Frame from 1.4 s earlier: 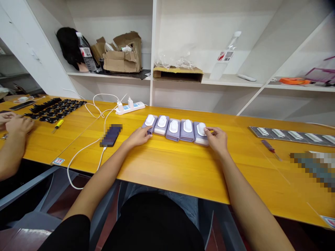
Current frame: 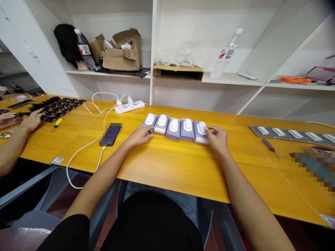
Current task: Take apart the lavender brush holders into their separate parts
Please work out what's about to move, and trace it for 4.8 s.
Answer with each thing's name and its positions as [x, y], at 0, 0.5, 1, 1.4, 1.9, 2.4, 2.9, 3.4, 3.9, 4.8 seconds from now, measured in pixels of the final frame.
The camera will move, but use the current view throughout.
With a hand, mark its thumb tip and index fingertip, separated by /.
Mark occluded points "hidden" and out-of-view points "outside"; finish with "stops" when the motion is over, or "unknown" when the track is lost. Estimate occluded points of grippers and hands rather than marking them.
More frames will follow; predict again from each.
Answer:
lavender brush holder body: [201, 131] [201, 131] [201, 131] [201, 131] [201, 131] [201, 131] [201, 131] [201, 131] [202, 130] [176, 130]
left hand: [151, 135]/[155, 129] [151, 135]/[154, 129] [151, 135]/[154, 129] [151, 136]/[154, 129] [151, 136]/[154, 129] [152, 136]/[154, 129] [152, 136]/[154, 129] [152, 135]/[154, 129] [152, 135]/[155, 129] [167, 139]/[167, 132]
right hand: [205, 128]/[204, 129] [205, 127]/[204, 129] [205, 128]/[204, 129] [205, 128]/[204, 129] [205, 128]/[204, 129] [205, 128]/[204, 129] [205, 128]/[204, 129] [203, 127]/[203, 128] [198, 130]/[207, 123] [172, 141]/[182, 125]

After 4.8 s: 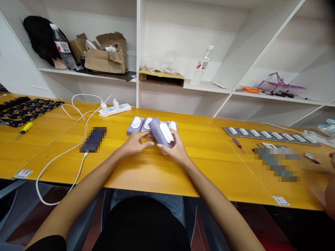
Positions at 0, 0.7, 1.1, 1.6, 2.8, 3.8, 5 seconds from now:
lavender brush holder body: [161, 133] [152, 137] [150, 135] [152, 139] [149, 148] [145, 144] [148, 144]
clear plastic cap: hidden hidden hidden [168, 142] [159, 149] [169, 149] [165, 149]
left hand: [154, 143]/[153, 135] [156, 144]/[155, 131] [152, 135]/[151, 128] [146, 129]/[146, 129] [154, 160]/[155, 141] [148, 153]/[150, 135] [152, 152]/[155, 135]
right hand: [158, 144]/[167, 128] [152, 155]/[161, 129] [155, 150]/[159, 135] [160, 149]/[163, 132] [156, 147]/[155, 144] [164, 145]/[166, 143] [156, 153]/[159, 139]

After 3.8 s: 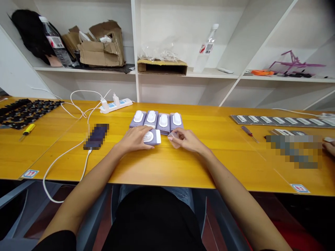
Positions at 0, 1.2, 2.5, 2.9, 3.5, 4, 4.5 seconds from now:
lavender brush holder body: [149, 137] [152, 137] [152, 138] [155, 141] [157, 141] [157, 142] [155, 140]
white brush insert: [158, 137] [162, 137] [161, 137] [165, 136] [167, 134] [168, 135] [165, 137]
left hand: [152, 147]/[153, 128] [157, 146]/[158, 128] [160, 144]/[161, 129] [165, 145]/[162, 131] [165, 143]/[164, 131] [165, 144]/[165, 130] [163, 137]/[166, 132]
right hand: [169, 138]/[171, 135] [161, 146]/[164, 131] [157, 144]/[163, 132] [160, 136]/[165, 135] [164, 132]/[167, 139] [165, 134]/[167, 140] [163, 140]/[160, 132]

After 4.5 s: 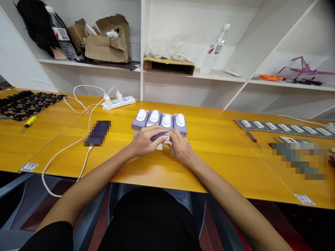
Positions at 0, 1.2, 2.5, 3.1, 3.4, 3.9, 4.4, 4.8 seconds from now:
lavender brush holder body: [158, 140] [158, 143] [156, 141] [149, 132] [150, 132] [150, 132] [151, 135] [154, 140]
white brush insert: [167, 137] [171, 134] [188, 130] [168, 144] [164, 143] [160, 141] [162, 139] [162, 139]
lavender end cap with strap: hidden hidden [166, 129] [153, 118] [154, 119] [153, 119] [157, 122] [162, 128]
left hand: [166, 137]/[170, 132] [167, 150]/[165, 139] [161, 130]/[151, 136] [150, 119]/[146, 126] [151, 120]/[147, 127] [151, 119]/[147, 126] [154, 122]/[148, 129] [159, 128]/[153, 133]
right hand: [165, 141]/[163, 132] [171, 139]/[164, 130] [190, 128]/[185, 125] [162, 146]/[164, 138] [159, 147]/[159, 138] [160, 143]/[161, 141] [159, 141]/[162, 136] [175, 132]/[170, 128]

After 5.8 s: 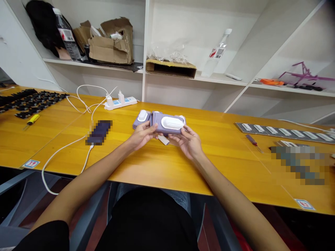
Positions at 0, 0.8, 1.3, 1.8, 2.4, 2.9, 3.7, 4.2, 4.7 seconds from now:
lavender brush holder body: [170, 124] [160, 140] [157, 146] [156, 151] [154, 144] [155, 140] [155, 140] [154, 141] [157, 145]
lavender end cap with strap: [156, 121] [170, 127] [170, 139] [171, 147] [167, 137] [167, 130] [167, 131] [166, 134] [169, 140]
left hand: [158, 124]/[159, 124] [161, 132]/[158, 134] [162, 137]/[157, 142] [163, 144]/[152, 146] [159, 135]/[156, 139] [158, 130]/[161, 130] [158, 129]/[160, 126] [159, 131]/[161, 130] [163, 137]/[166, 133]
right hand: [180, 127]/[179, 124] [173, 144]/[166, 131] [174, 149]/[167, 129] [175, 164]/[172, 139] [170, 147]/[184, 133] [183, 134]/[194, 145] [178, 136]/[174, 132] [173, 146]/[168, 125] [168, 140]/[166, 131]

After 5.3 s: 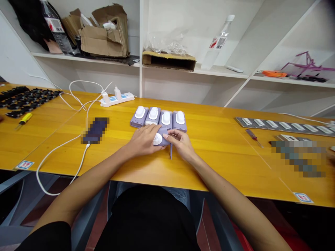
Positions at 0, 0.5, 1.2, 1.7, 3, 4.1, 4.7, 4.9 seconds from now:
lavender end cap with strap: [165, 136] [167, 136] [166, 136] [165, 134] [166, 137] [169, 136] [173, 135] [174, 136]
right hand: [163, 135]/[166, 135] [164, 131]/[165, 137] [163, 132]/[164, 137] [164, 135]/[165, 129] [166, 139]/[168, 132] [170, 139]/[167, 127] [175, 137]/[170, 127] [177, 138]/[172, 127]

